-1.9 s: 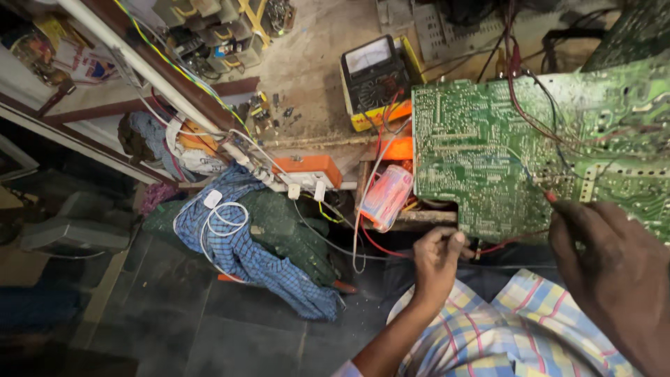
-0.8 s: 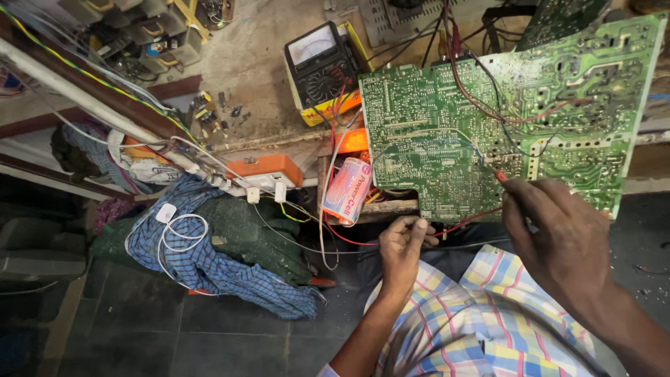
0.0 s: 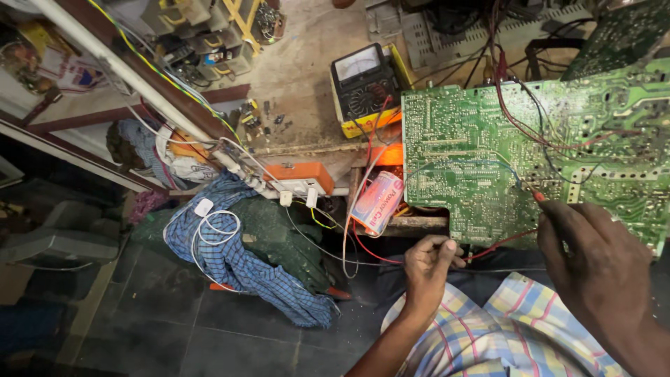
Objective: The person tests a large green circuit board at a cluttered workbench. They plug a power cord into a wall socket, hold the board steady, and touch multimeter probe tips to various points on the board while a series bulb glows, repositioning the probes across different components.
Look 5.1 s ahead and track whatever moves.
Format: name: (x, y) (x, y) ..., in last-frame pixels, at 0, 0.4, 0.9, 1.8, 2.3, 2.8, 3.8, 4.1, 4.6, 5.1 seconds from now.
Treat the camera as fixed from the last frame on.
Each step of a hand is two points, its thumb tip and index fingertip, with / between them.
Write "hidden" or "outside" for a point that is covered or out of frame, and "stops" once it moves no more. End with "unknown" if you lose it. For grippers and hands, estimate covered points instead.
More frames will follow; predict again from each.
large green circuit board: (539, 159) (536, 162) (536, 161) (534, 159) (529, 160) (536, 162) (537, 157) (534, 158) (533, 157) (522, 161)

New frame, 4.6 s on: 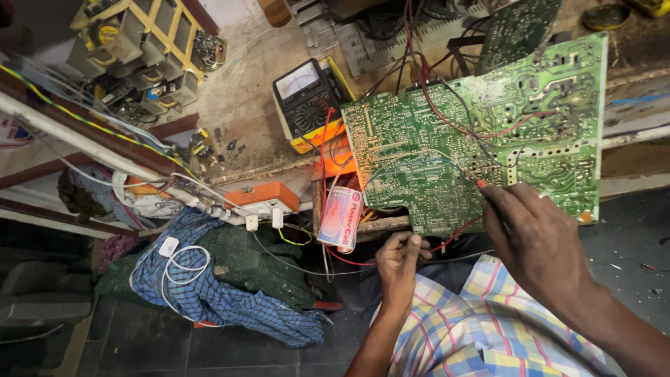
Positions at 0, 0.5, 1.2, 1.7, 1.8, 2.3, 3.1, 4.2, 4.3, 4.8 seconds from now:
red multimeter probe: (490, 193) (488, 193) (487, 193) (487, 195) (487, 195) (488, 194) (531, 302) (582, 247) (575, 248) (575, 250)
large green circuit board: (476, 143) (473, 147) (470, 146) (469, 147) (468, 147) (471, 147) (463, 148) (484, 142) (482, 143) (480, 149)
right hand: (487, 213)/(486, 189) (484, 217)/(485, 187) (482, 219)/(484, 186) (482, 219)/(483, 188) (482, 219)/(483, 187) (482, 219)/(484, 189) (519, 302)/(515, 283) (579, 247)/(590, 226) stops

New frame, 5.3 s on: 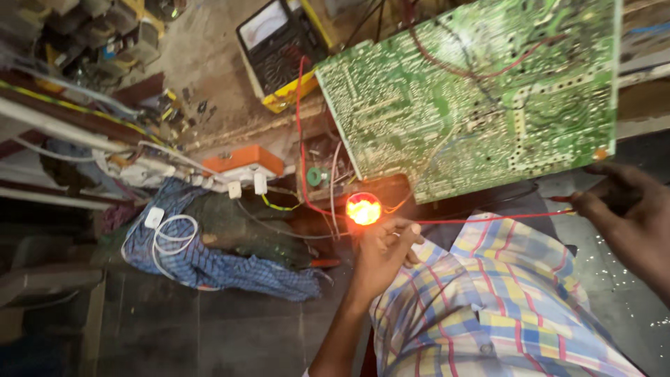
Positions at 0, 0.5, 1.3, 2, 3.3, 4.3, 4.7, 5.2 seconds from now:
red multimeter probe: (576, 199) (584, 195) (580, 198) (522, 243) (521, 196) (501, 211) (494, 212) (546, 169)
test bulb in Power Cell carton: (363, 210) (348, 213) (317, 155) (316, 163) stops
left hand: (415, 229)/(416, 231) (368, 213)/(331, 197) (329, 153)/(306, 135) (326, 205)/(315, 196) (274, 59)/(266, 59) (346, 221)/(341, 216) (382, 243)/(378, 237) (431, 267)/(431, 261)
right hand: (577, 198)/(591, 176) (587, 191)/(603, 181) (581, 197)/(593, 173) (516, 249)/(508, 236) (516, 205)/(517, 191) (497, 221)/(496, 204) (492, 221)/(492, 205) (537, 175)/(545, 160)

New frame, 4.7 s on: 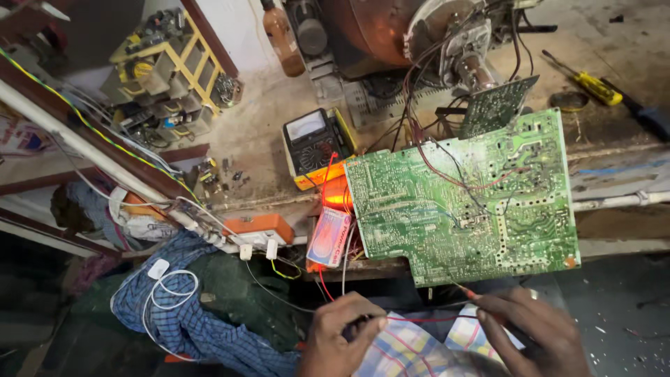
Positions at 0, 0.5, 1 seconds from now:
red multimeter probe: (485, 304) (526, 269) (539, 243)
left hand: (381, 322)/(378, 316) (426, 358)/(426, 351) (428, 339)/(427, 337)
right hand: (484, 312)/(483, 296) (519, 273)/(524, 261) (532, 246)/(538, 234)

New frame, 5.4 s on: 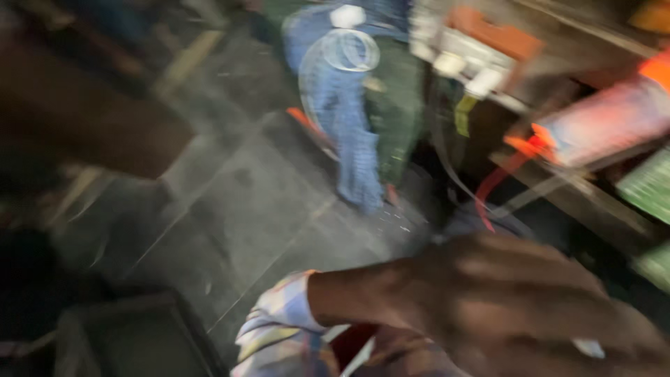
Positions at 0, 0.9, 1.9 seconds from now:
white power plug with grey cord: (449, 65) (451, 66) (432, 85)
left hand: (619, 354)/(645, 343) (453, 82)/(445, 62) (433, 102)/(422, 87)
right hand: (606, 329)/(619, 320) (562, 328)/(574, 302) (558, 346)/(568, 316)

